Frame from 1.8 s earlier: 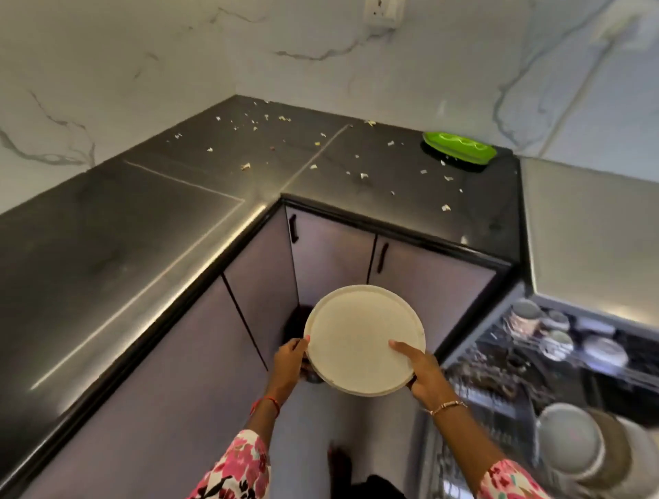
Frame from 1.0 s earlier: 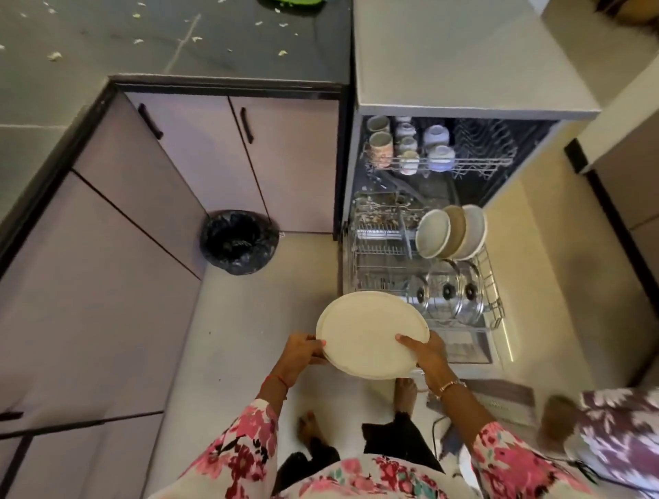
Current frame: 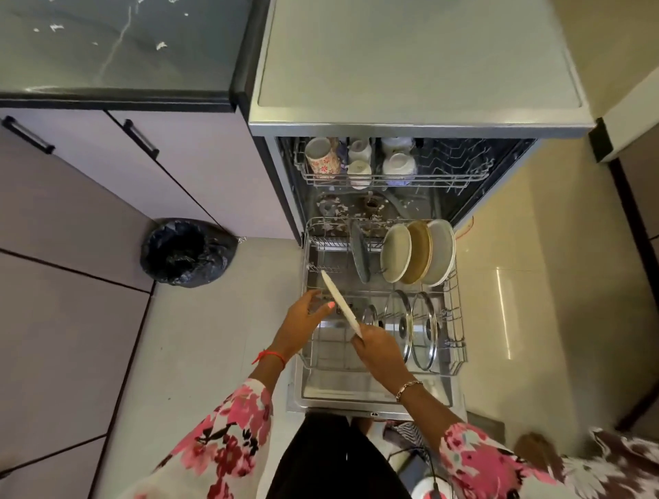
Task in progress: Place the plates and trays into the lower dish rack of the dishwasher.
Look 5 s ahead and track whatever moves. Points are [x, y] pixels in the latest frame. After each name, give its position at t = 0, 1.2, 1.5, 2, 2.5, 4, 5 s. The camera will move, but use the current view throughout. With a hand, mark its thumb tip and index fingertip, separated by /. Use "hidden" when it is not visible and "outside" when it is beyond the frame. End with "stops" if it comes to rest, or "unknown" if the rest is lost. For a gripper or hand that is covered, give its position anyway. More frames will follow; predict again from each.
round cream plate: [341, 303] [363, 249] [366, 246] [368, 244] [365, 242] [342, 253] [342, 257]
left hand: [331, 305]/[327, 294] [297, 286]/[300, 275] [300, 292]/[301, 274] [300, 297]/[301, 279] [303, 300]/[302, 282] [300, 273]/[292, 250] [49, 142]/[27, 104]
right hand: [354, 331]/[355, 322] [336, 234]/[344, 234] [337, 231]/[346, 229] [338, 226]/[348, 220] [337, 227]/[347, 219] [324, 251]/[335, 250] [116, 141]/[150, 112]

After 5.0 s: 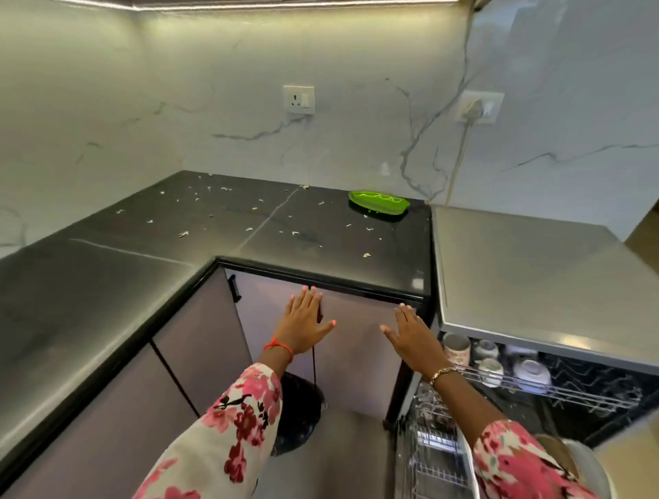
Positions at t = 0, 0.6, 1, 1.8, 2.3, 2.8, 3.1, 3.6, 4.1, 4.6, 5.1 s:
green leaf-shaped tray: [379, 202] [379, 202] [377, 206] [381, 213] [385, 226] [406, 335] [451, 497] outside outside outside [511, 471]
left hand: [338, 318]/[318, 288] [341, 238]/[327, 223] [343, 218]/[331, 212] [342, 219]/[332, 212] [340, 246]/[328, 234] [343, 391]/[329, 360] outside/[360, 497] outside outside outside outside
right hand: [381, 325]/[396, 307] [387, 227]/[397, 219] [393, 200]/[402, 196] [389, 210]/[396, 211] [398, 231]/[394, 227] [423, 359]/[421, 347] outside outside outside outside [526, 489]/[526, 467]

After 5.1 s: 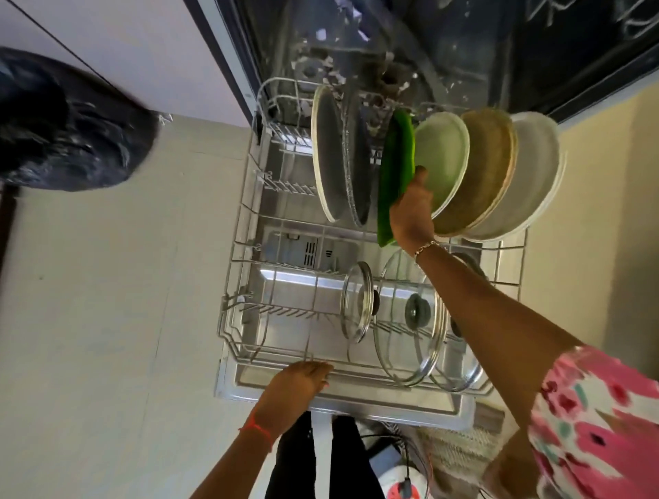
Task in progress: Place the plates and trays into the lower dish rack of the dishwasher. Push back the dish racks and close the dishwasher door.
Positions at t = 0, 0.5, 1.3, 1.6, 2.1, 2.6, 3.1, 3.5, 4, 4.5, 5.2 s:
lower wire dish rack: [376, 245] [376, 245] [376, 245] [376, 245] [376, 245] [376, 245] [396, 138] [403, 82] [410, 53] [410, 56] [399, 77]
left hand: [322, 393]/[329, 391] [327, 413]/[339, 388] [332, 381]/[337, 375] [328, 382]/[337, 380] [327, 377]/[336, 375] [324, 361]/[337, 362] [341, 245]/[354, 245] [351, 157]/[359, 159] [361, 102]/[364, 109] [374, 97]/[374, 93] [327, 390]/[332, 386]
right hand: [410, 198]/[424, 166] [376, 197]/[405, 161] [399, 237]/[398, 222] [388, 458]/[392, 464] [396, 387]/[401, 382] [405, 374]/[396, 370] [423, 258]/[411, 267] [432, 172]/[421, 175] [435, 112]/[430, 118] [432, 114]/[433, 112] [391, 397]/[382, 399]

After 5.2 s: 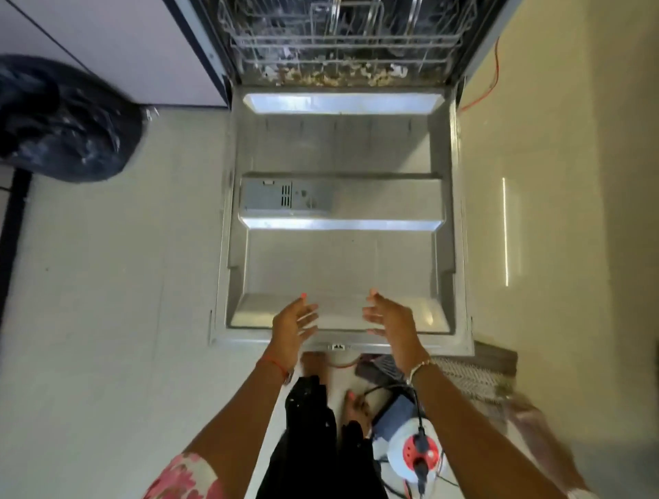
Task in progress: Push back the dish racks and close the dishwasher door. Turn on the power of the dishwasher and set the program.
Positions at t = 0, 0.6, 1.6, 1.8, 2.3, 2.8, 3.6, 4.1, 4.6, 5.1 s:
steel dishwasher door: [342, 218] [341, 218] [374, 21] outside outside outside outside stops
left hand: [307, 299]/[312, 297] [307, 340]/[307, 337] outside outside unknown
right hand: [369, 294]/[364, 304] [364, 335]/[367, 334] unknown

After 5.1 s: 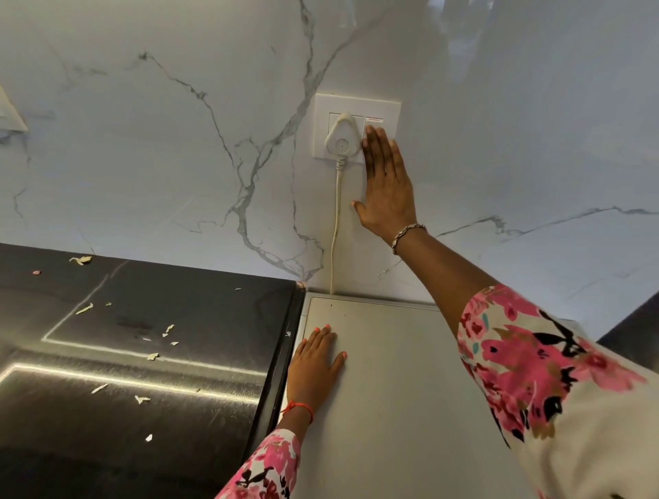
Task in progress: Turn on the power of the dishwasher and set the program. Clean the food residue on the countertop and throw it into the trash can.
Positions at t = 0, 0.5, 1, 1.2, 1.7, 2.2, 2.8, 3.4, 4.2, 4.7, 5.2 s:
left hand: [343, 349]/[334, 325] [330, 412]/[324, 385] outside outside outside outside outside outside outside outside outside
right hand: [354, 200]/[377, 138] [390, 331]/[395, 315] outside outside outside outside outside outside outside outside outside

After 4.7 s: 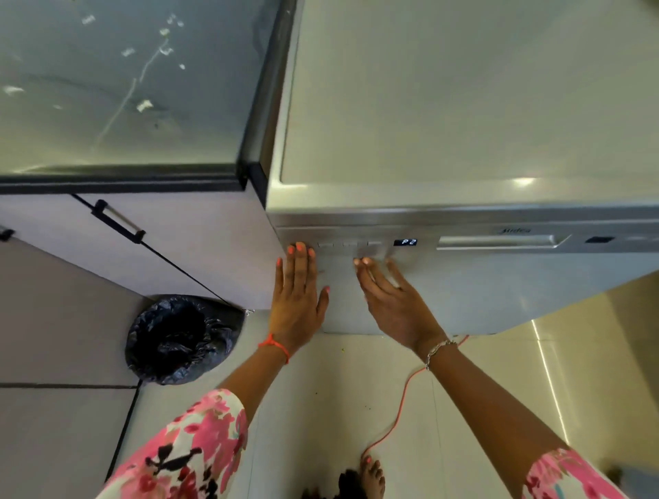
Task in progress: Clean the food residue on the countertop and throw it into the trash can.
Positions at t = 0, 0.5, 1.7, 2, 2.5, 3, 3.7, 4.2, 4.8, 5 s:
small bunch of pale food scraps: [144, 105] [144, 105] [144, 105] [144, 105] [144, 105] [144, 105] [144, 105] [37, 87] outside outside
left hand: [326, 284]/[307, 245] [206, 280]/[207, 246] [20, 112]/[14, 97] [14, 98]/[14, 89] [8, 86]/[0, 73] outside/[6, 74] [6, 83]/[3, 72] outside outside outside
right hand: [373, 291]/[362, 262] [251, 238]/[278, 248] [99, 30]/[130, 16] [145, 49]/[193, 37] [151, 23]/[177, 8] outside [35, 44]/[48, 44] outside/[53, 60] outside/[30, 70] outside

